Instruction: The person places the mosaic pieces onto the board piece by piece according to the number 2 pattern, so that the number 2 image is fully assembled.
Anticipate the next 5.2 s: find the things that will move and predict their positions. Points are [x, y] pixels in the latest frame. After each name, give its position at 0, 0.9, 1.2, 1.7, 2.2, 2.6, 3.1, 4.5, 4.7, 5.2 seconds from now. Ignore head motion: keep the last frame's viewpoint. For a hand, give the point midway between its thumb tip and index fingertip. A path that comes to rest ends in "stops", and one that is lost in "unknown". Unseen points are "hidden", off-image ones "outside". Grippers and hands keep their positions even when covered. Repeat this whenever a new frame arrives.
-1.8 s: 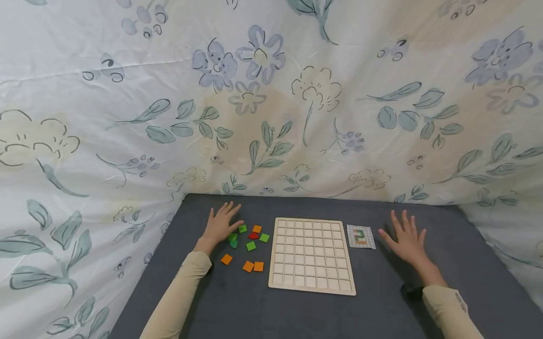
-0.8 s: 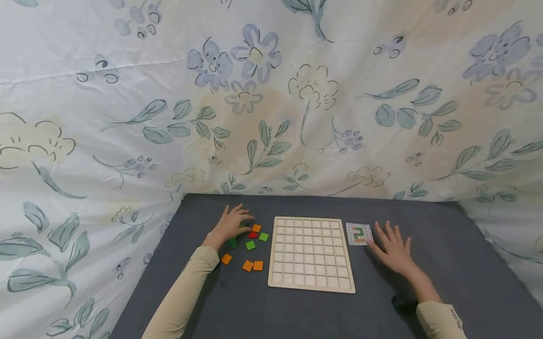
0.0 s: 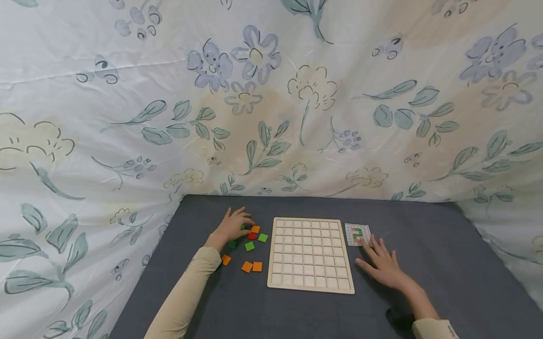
orange square tile: [255, 229] [256, 226] [258, 224] [267, 224] [274, 226] [281, 228] [289, 229] [299, 231] stops
left hand: [254, 230] [255, 228] [257, 226] [266, 226] [274, 227] [281, 228] [288, 230] [298, 232] stops
right hand: [362, 250] [350, 263] [350, 263] unknown

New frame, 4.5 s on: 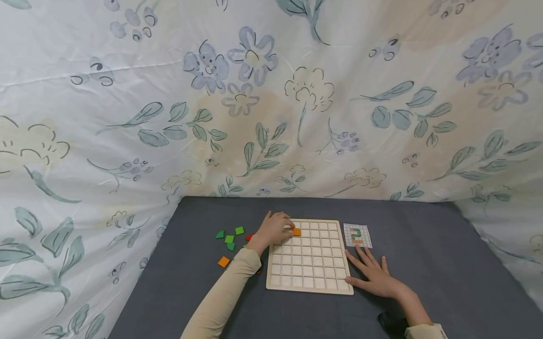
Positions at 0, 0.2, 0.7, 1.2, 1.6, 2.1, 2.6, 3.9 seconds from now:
left hand: [296, 233] [296, 233] [295, 234] [290, 230] [283, 227] [272, 226] [257, 226] [240, 232]

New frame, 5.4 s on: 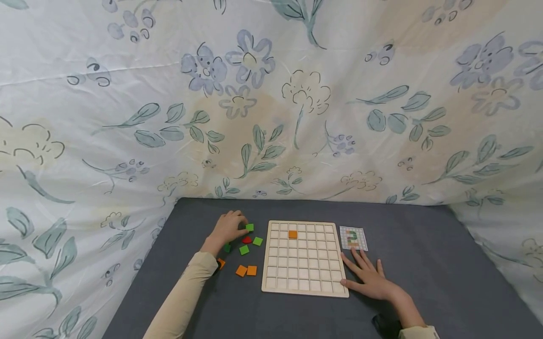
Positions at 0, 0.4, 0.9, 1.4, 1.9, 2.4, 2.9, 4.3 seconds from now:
light green square tile: [249, 227] [258, 227] [267, 226] [275, 227] [285, 227] [293, 230] [298, 233] [303, 235]
left hand: [250, 230] [257, 229] [267, 228] [277, 228] [286, 228] [294, 232] [300, 235] [302, 237]

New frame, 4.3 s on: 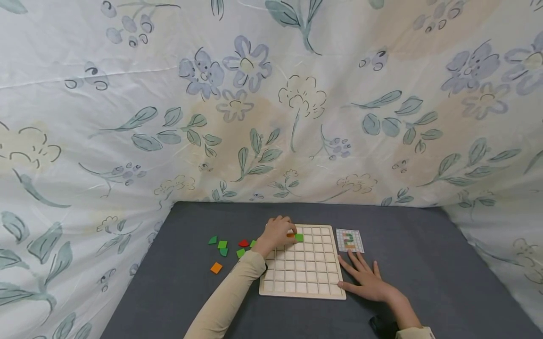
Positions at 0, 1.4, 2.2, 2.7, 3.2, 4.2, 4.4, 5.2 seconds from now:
left hand: [299, 239] [276, 234] [256, 235] [243, 236] [233, 237] [217, 241] stops

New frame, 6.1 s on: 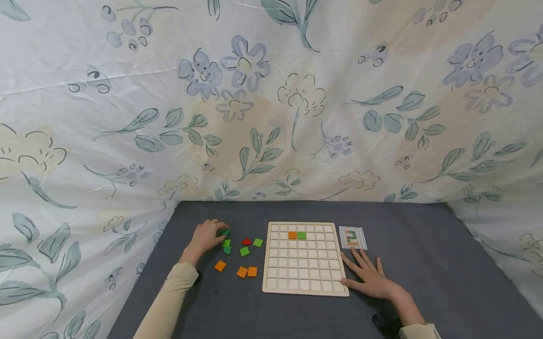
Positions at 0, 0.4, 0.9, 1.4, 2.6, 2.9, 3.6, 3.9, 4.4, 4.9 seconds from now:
dark green quarter-circle tile: [226, 233] [231, 231] [239, 228] [247, 226] [265, 225] [272, 227] [285, 227] [290, 228] [299, 231] [305, 234]
left hand: [229, 234] [234, 232] [242, 230] [250, 227] [268, 226] [274, 227] [286, 228] [292, 229] [301, 230] [308, 235]

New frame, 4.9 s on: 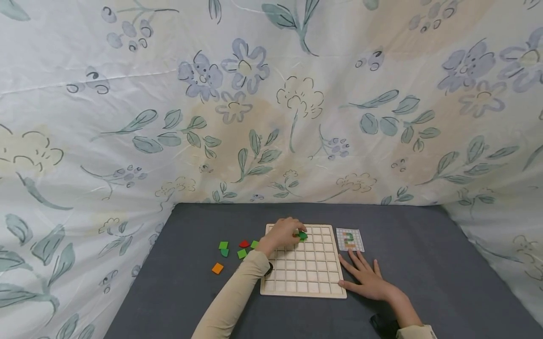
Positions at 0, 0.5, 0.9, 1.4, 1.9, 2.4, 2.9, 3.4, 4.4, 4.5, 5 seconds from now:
left hand: [306, 236] [309, 237] [310, 240] [311, 241] [312, 240] [309, 240] [300, 237] [286, 235] [257, 237] [254, 237] [239, 240]

